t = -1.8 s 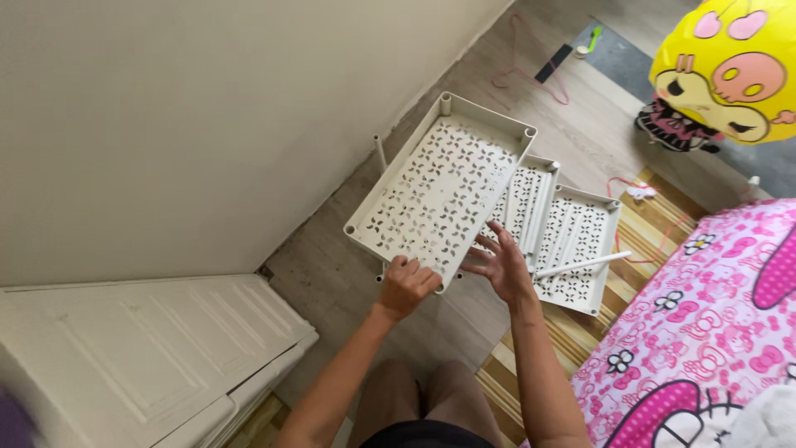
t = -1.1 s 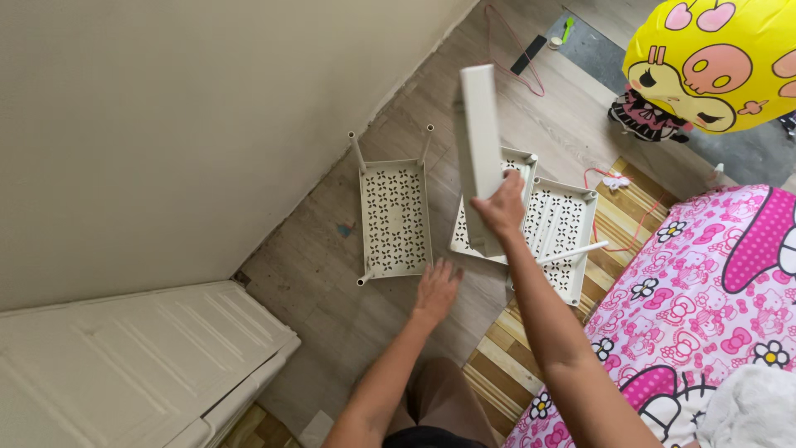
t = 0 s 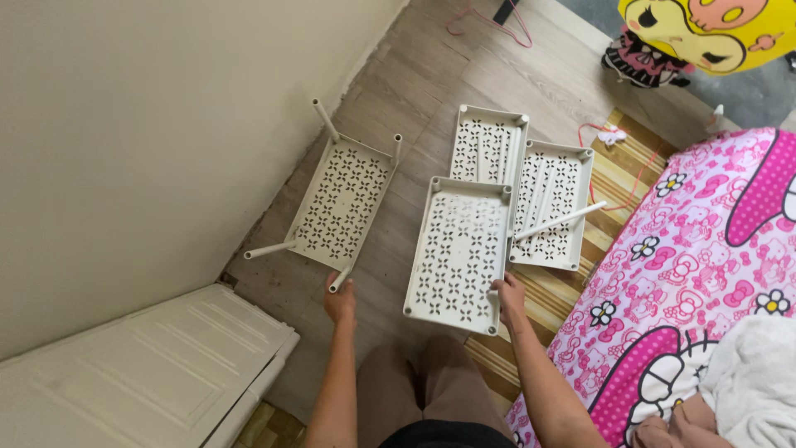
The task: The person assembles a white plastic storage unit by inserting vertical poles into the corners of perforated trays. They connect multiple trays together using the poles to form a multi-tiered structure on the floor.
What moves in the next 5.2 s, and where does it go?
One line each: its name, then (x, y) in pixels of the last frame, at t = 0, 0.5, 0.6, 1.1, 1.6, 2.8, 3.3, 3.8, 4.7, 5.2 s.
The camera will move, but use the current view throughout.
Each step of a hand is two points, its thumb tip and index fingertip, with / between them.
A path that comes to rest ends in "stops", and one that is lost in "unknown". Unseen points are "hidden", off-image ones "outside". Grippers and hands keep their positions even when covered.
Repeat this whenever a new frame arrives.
white perforated tray: (460, 255) (428, 255) (425, 244) (414, 207) (412, 187) (454, 141) (463, 145) stops
white perforated tray: (340, 203) (334, 187) (334, 187) (334, 187) (334, 187) (334, 187) (358, 177) (314, 216) (319, 225) (323, 220)
white perforated tray: (488, 149) (488, 149) (488, 149) (491, 166) (487, 186) (518, 178) (524, 182) stops
white perforated tray: (550, 205) (550, 205) (550, 205) (550, 205) (561, 199) (584, 215) stops
white plastic pole: (341, 279) (326, 272) (326, 272) (326, 272) (326, 272) (326, 272) (358, 253) (374, 179) (375, 188) (378, 174)
white plastic pole: (558, 220) (558, 220) (558, 220) (558, 220) (571, 209) (560, 197) (557, 207) stops
left hand: (349, 279)/(336, 272) (394, 283)/(386, 251) (391, 275)/(382, 243) (383, 236)/(379, 206) (382, 211)/(378, 183) (414, 173)/(426, 149) (359, 287)/(355, 267) (314, 232)/(295, 237) (327, 240)/(274, 253) (332, 231)/(272, 243)
right hand: (492, 280)/(491, 268) (471, 259)/(466, 260) (480, 238)/(485, 230) (495, 231)/(499, 231) (523, 225)/(530, 228) (524, 226)/(534, 228) (360, 244)/(360, 229) (341, 211)/(337, 216) (337, 222)/(342, 231) (349, 207)/(363, 220)

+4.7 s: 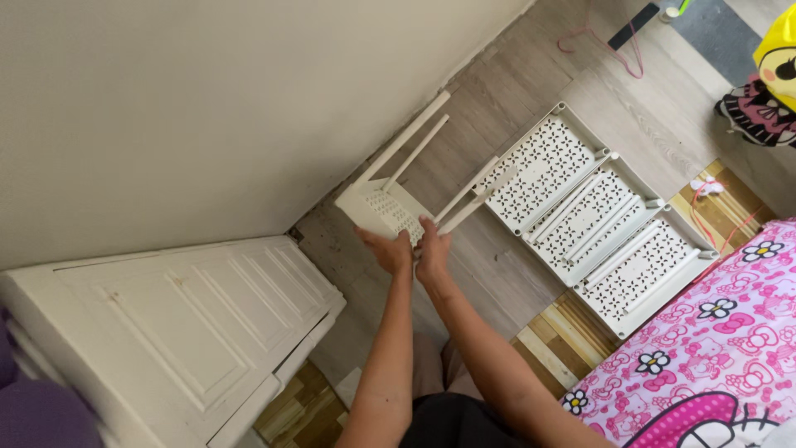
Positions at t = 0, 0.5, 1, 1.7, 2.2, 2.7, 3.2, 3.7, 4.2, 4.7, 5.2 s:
white perforated tray: (386, 212) (387, 207) (394, 208) (388, 243) (412, 289) (430, 228) (486, 283) (490, 298) (467, 294) (457, 267) (414, 254)
white plastic pole: (465, 193) (475, 181) (476, 189) (550, 197) stops
white plastic pole: (402, 139) (402, 139) (402, 139) (402, 139) (480, 268) (544, 281) (533, 265) (525, 284) (543, 284) (577, 316) (583, 220)
left hand: (406, 230)/(354, 228) (416, 223)/(357, 219) (404, 235)/(362, 204) (383, 262)/(359, 225) (405, 259)/(373, 222) (441, 238)/(417, 206) (427, 261)/(426, 216) (438, 268)/(429, 233) (430, 270)/(417, 240) (438, 266)/(429, 236) (375, 263)/(361, 246)
right hand: (426, 217)/(428, 226) (440, 205)/(450, 221) (449, 207)/(456, 226) (455, 226)/(462, 210) (423, 207)/(422, 218) (472, 196)/(471, 221) (444, 212)/(455, 225) (449, 223)/(441, 238) (446, 232)/(455, 249) (493, 220)/(488, 242) (542, 205)/(551, 202)

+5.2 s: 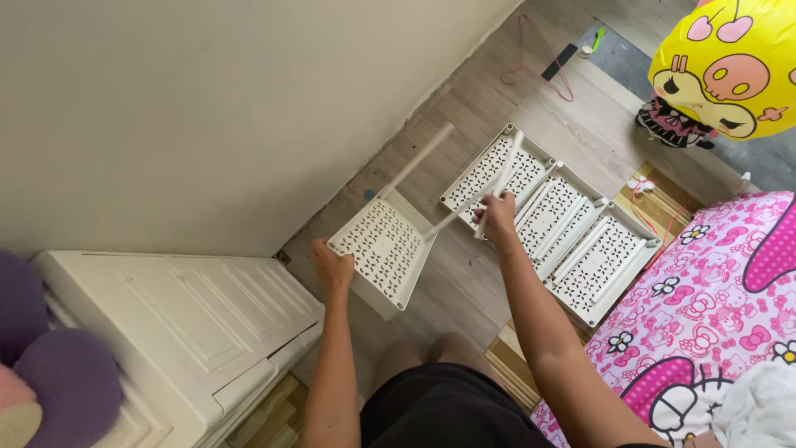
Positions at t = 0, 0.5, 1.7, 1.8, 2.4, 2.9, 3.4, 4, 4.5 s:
white perforated tray: (381, 249) (386, 245) (462, 251) (461, 250) (424, 238) (446, 248) (432, 263) (396, 255) (407, 241)
white plastic pole: (417, 159) (417, 159) (417, 159) (417, 159) (417, 159) (417, 159) (417, 159) (417, 159) (496, 197)
white plastic pole: (463, 207) (463, 207) (454, 226) (452, 212) (444, 205) (428, 199) (441, 180) (531, 200) (489, 184)
left hand: (346, 260)/(332, 246) (336, 274)/(318, 261) (423, 260)/(408, 229) (424, 258)/(409, 231) (419, 253)/(386, 226) (423, 256)/(403, 233) (409, 269)/(404, 239) (373, 275)/(356, 246) (356, 234)/(354, 237)
right hand: (486, 196)/(493, 193) (482, 187)/(505, 175) (417, 256)/(434, 264) (419, 244)/(437, 253) (425, 227)/(426, 244) (412, 230)/(420, 244) (431, 209)/(435, 229) (514, 207)/(529, 203) (454, 222)/(461, 237)

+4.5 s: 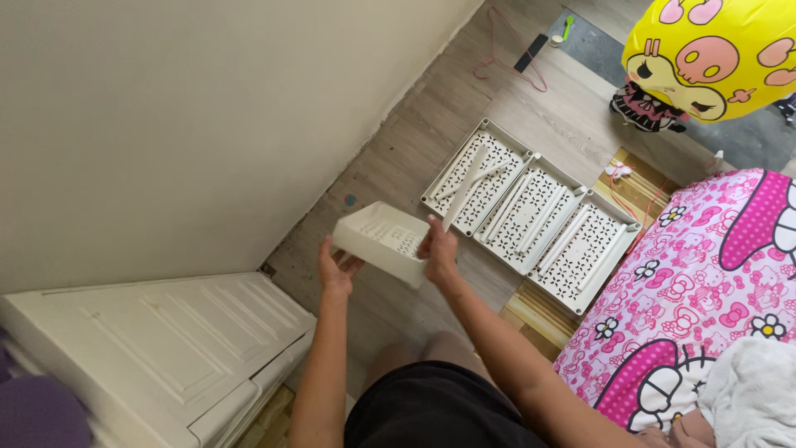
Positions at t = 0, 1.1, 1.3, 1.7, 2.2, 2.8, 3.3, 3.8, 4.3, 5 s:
white perforated tray: (383, 241) (413, 244) (434, 249) (380, 240) (391, 255) (366, 246) (388, 190) (435, 120) (447, 127) (421, 141)
white plastic pole: (460, 197) (422, 215) (408, 206) (421, 224) (422, 204) (501, 201) (491, 199) stops
left hand: (330, 239)/(331, 240) (374, 258)/(340, 231) (380, 251)/(352, 224) (364, 267)/(324, 241) (358, 266)/(335, 231) (335, 281)/(299, 252) (373, 245)/(326, 226) (418, 164)/(380, 150) (414, 181)/(392, 153) (400, 240)/(417, 224)
right hand: (428, 219)/(436, 233) (391, 234)/(401, 246) (386, 250)/(403, 249) (397, 241)/(399, 245) (422, 247)/(430, 249) (482, 198)/(511, 191) (473, 308)/(473, 306) (519, 279)/(514, 279) (506, 284)/(502, 280) (508, 290)/(505, 286)

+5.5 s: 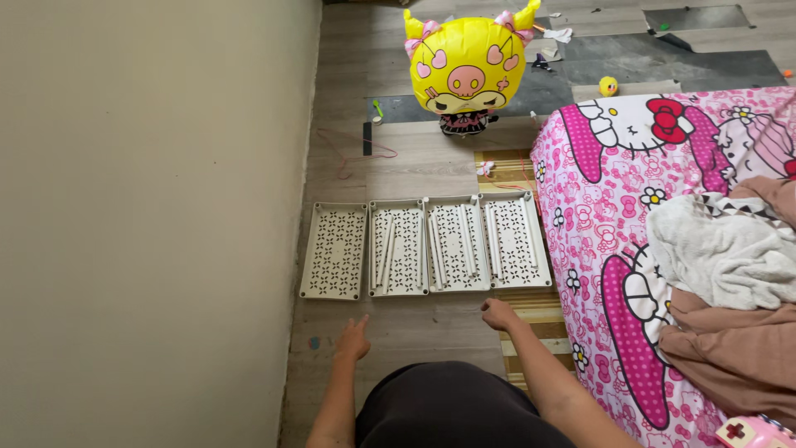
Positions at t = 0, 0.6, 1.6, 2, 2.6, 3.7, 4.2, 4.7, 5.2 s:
white perforated tray: (398, 248) (398, 248) (398, 248) (396, 207) (383, 183) stops
white perforated tray: (335, 251) (335, 251) (327, 219) (325, 238) (349, 291) (404, 243) (407, 248) stops
white perforated tray: (455, 244) (455, 244) (438, 213) (449, 199) (436, 180) stops
white plastic pole: (420, 251) (420, 251) (420, 251) (420, 251) (420, 251) (420, 251) (415, 199) (414, 197) (466, 196)
left hand: (363, 343)/(369, 312) (362, 333)/(364, 316) (360, 280)/(353, 269) (343, 303)/(340, 296) (338, 372)/(338, 362) (397, 284)/(390, 256) (396, 285)/(392, 257) (394, 281)/(393, 256) (386, 287)/(385, 261)
right hand: (481, 314)/(478, 304) (457, 304)/(455, 300) (419, 267)/(414, 257) (431, 253)/(424, 244) (407, 285)/(406, 287) (447, 245)/(448, 242) (406, 215)/(412, 216) (411, 219)/(415, 210) (433, 205)/(436, 201)

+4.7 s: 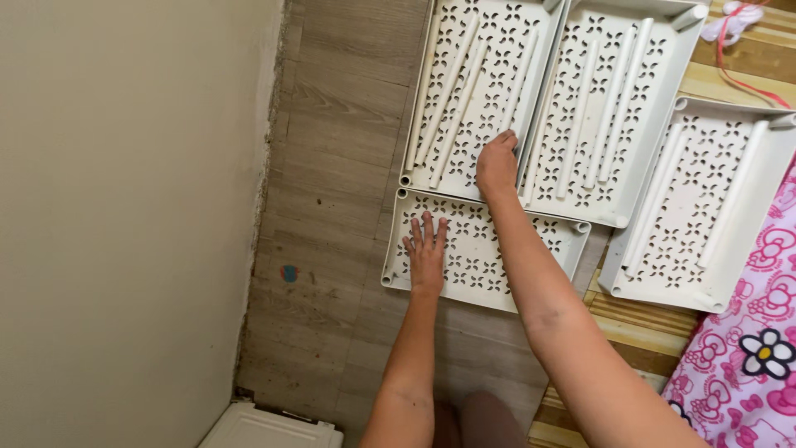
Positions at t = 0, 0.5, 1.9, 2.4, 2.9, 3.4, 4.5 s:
white perforated tray: (479, 253) (466, 246) (467, 231) (459, 246) (460, 250) (460, 246) (474, 255)
white plastic pole: (517, 85) outside (701, 363) (661, 295) (629, 276) (617, 242) (614, 233)
left hand: (435, 253)/(444, 216) (419, 264)/(429, 221) (483, 305)/(488, 291) (474, 309)/(476, 305) (481, 309)/(481, 310) (491, 293)/(492, 291) (442, 278)/(439, 231)
right hand: (499, 149)/(514, 132) (595, 244)/(606, 225) (590, 285)/(600, 277) (586, 249)/(594, 243) (580, 248)/(583, 241) (577, 234)/(585, 222) (517, 223)/(520, 224)

